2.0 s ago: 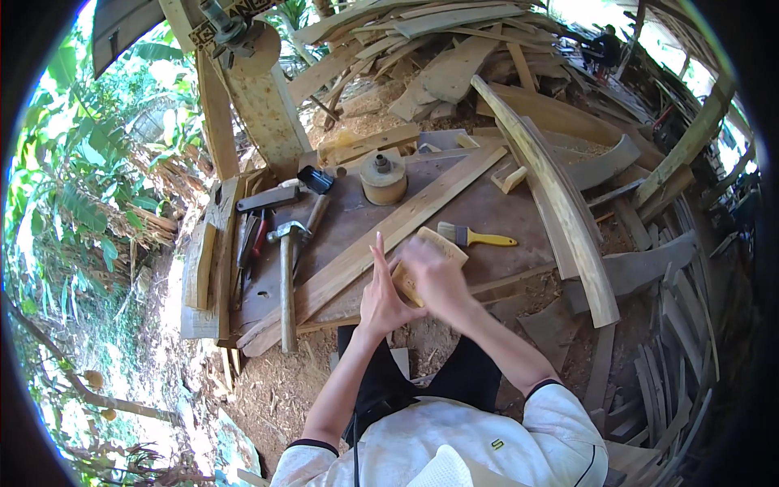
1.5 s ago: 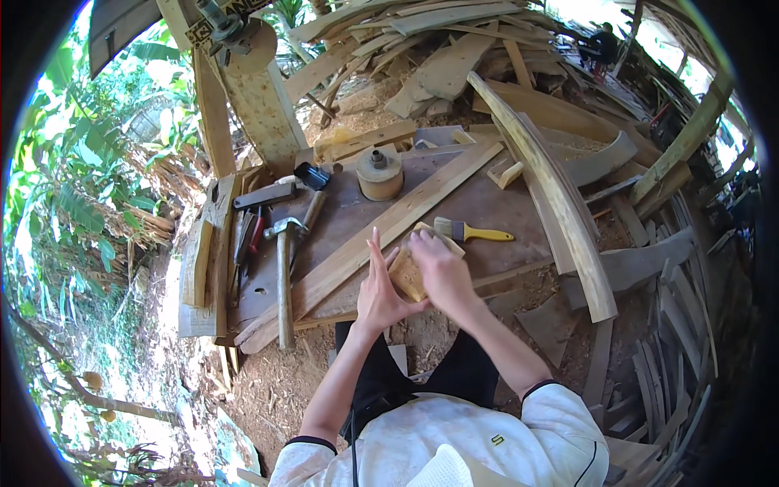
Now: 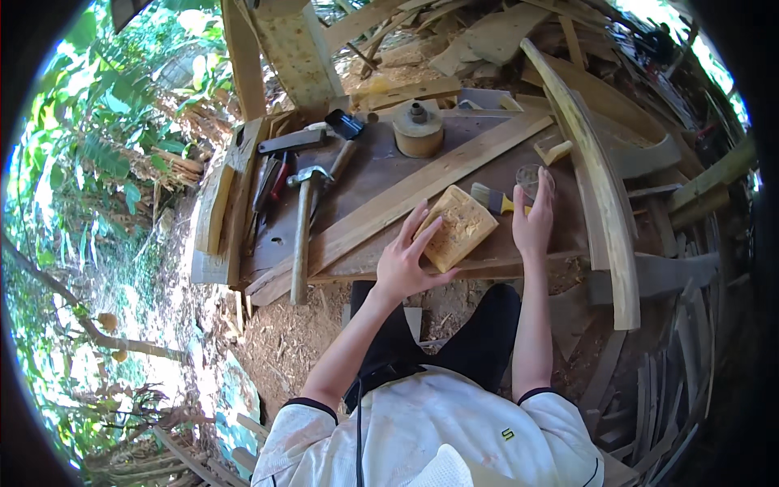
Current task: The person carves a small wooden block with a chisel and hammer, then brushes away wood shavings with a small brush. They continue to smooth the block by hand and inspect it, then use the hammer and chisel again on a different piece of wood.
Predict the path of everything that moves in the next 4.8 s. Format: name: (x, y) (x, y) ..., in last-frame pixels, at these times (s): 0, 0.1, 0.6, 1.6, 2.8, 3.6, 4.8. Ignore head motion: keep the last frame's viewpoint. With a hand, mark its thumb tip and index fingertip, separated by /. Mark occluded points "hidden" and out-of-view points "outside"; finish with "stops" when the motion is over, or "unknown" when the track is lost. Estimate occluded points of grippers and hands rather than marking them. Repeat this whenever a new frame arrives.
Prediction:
small carved wooden block: (454, 228) (454, 228) (455, 228) (449, 223) (449, 223) (451, 223) (421, 177)
chisel with worn brown handle: (263, 192) (263, 192) (263, 192) (263, 192) (256, 177) (416, 231) (390, 179)
left hand: (453, 269)/(442, 218) (453, 269)/(441, 218) (450, 268)/(438, 220) (429, 262)/(419, 223) (263, 179)/(251, 164) (436, 268)/(412, 195) (408, 208)/(394, 151)
right hand: (517, 187)/(538, 168) (514, 188)/(530, 173) (513, 191)/(521, 182) (511, 192)/(518, 183) stops

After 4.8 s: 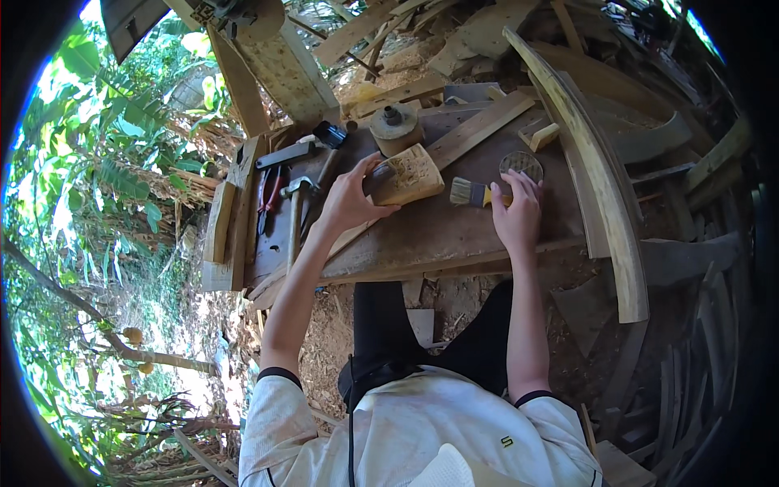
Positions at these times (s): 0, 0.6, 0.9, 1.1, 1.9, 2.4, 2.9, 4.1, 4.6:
small carved wooden block: (405, 177) (404, 178) (404, 178) (404, 178) (404, 178) (404, 178) (404, 178) (296, 200) (296, 201)
claw hammer with wooden handle: (293, 229) (293, 229) (294, 238) (289, 237) (458, 268) (544, 302) (505, 323) (489, 327) (488, 329)
chisel with worn brown handle: (374, 181) (275, 225) (286, 229) (284, 226) (394, 292) (416, 256) (396, 230) (268, 212) (274, 214)
left hand: (396, 209)/(379, 154) (302, 230)/(279, 236) (309, 232)/(293, 234) (301, 231)/(288, 232) (431, 305)/(422, 278) (444, 283)/(452, 254) (453, 249)/(432, 231) (303, 226)/(281, 203) (298, 216)/(279, 199)
right hand: (496, 184)/(503, 176) (496, 184)/(505, 175) (499, 184)/(506, 176) (497, 184)/(505, 176) (471, 301)/(424, 253) (556, 281)/(539, 288) (507, 310)/(493, 316) (485, 316)/(474, 324) (482, 320)/(471, 326)

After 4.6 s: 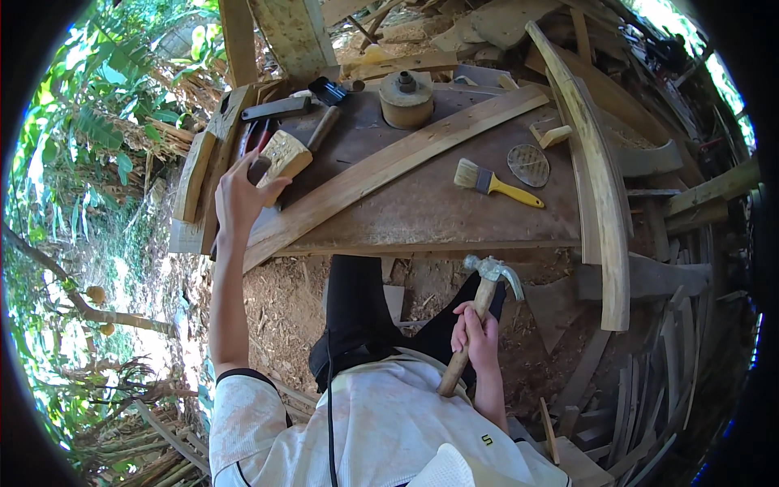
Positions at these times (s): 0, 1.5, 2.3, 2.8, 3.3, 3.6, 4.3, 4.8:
claw hammer with wooden handle: (475, 319) (464, 323) (455, 327) (469, 323) (485, 319) (488, 338) (471, 324) (468, 321)
chisel with worn brown handle: (256, 173) (422, 176) (444, 209) (449, 197) (436, 193) (438, 193) (433, 191) (432, 192)
left hand: (281, 177)/(262, 156) (451, 184)/(430, 174) (455, 224)/(463, 212) (460, 236)/(466, 212) (471, 197)/(440, 195) (468, 188)/(442, 194) (459, 188)/(434, 192) (455, 189)/(437, 193)
right hand: (468, 308)/(455, 313) (453, 315)/(443, 319) (444, 319)/(436, 312) (457, 322)/(455, 310) (479, 336)/(463, 319) (475, 334)/(452, 330) (454, 336)/(449, 324) (444, 328)/(445, 318)

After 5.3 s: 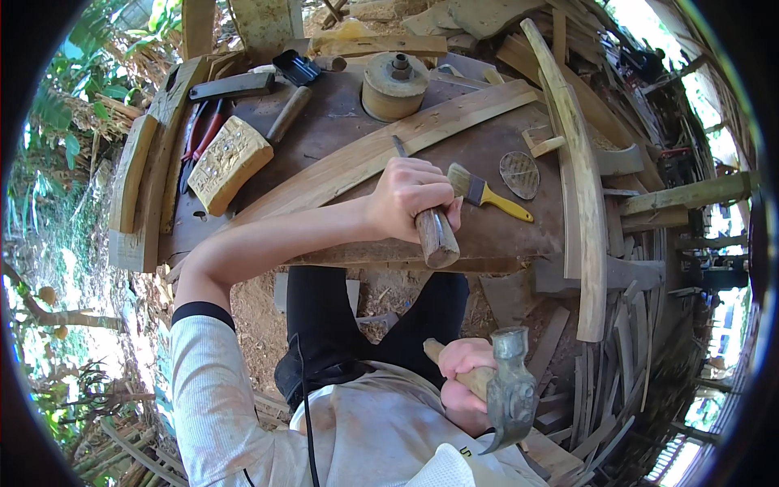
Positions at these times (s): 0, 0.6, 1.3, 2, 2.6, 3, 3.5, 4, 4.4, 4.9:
claw hammer with wooden handle: (483, 380) (463, 349) (450, 356) (442, 339) (447, 359) (465, 351) (467, 360) (454, 362) (454, 351) (461, 339)
left hand: (454, 211)/(432, 208) (452, 216)/(432, 210) (452, 223)/(431, 225) (449, 232)/(434, 231) (444, 238)/(436, 227) (458, 249)/(435, 224) (459, 238)/(432, 219) (447, 226)/(432, 217) (452, 236)/(436, 226) (447, 235)/(446, 222)
right hand: (455, 376)/(449, 368) (448, 354)/(430, 338) (427, 342)/(425, 345) (422, 339)/(423, 342) (421, 347)/(420, 346) (457, 365)/(443, 333) (456, 381)/(445, 351) (426, 359)/(429, 353) (429, 355)/(432, 348) (458, 367)/(437, 341)

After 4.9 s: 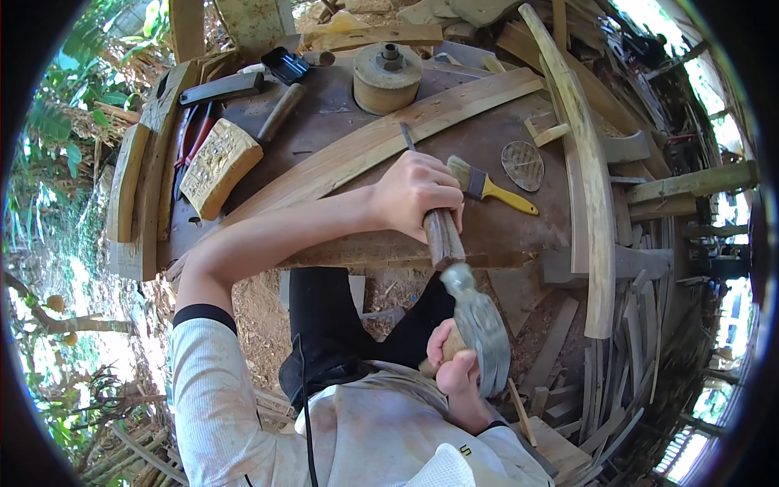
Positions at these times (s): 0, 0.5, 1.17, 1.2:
claw hammer with wooden handle: (464, 342) (484, 362) (478, 326) (482, 339)
chisel with worn brown handle: (433, 205) (439, 202) (443, 189) (445, 192)
right hand: (460, 372)/(440, 343) (481, 395)/(457, 348) (469, 369)/(454, 330) (470, 376)/(454, 330)

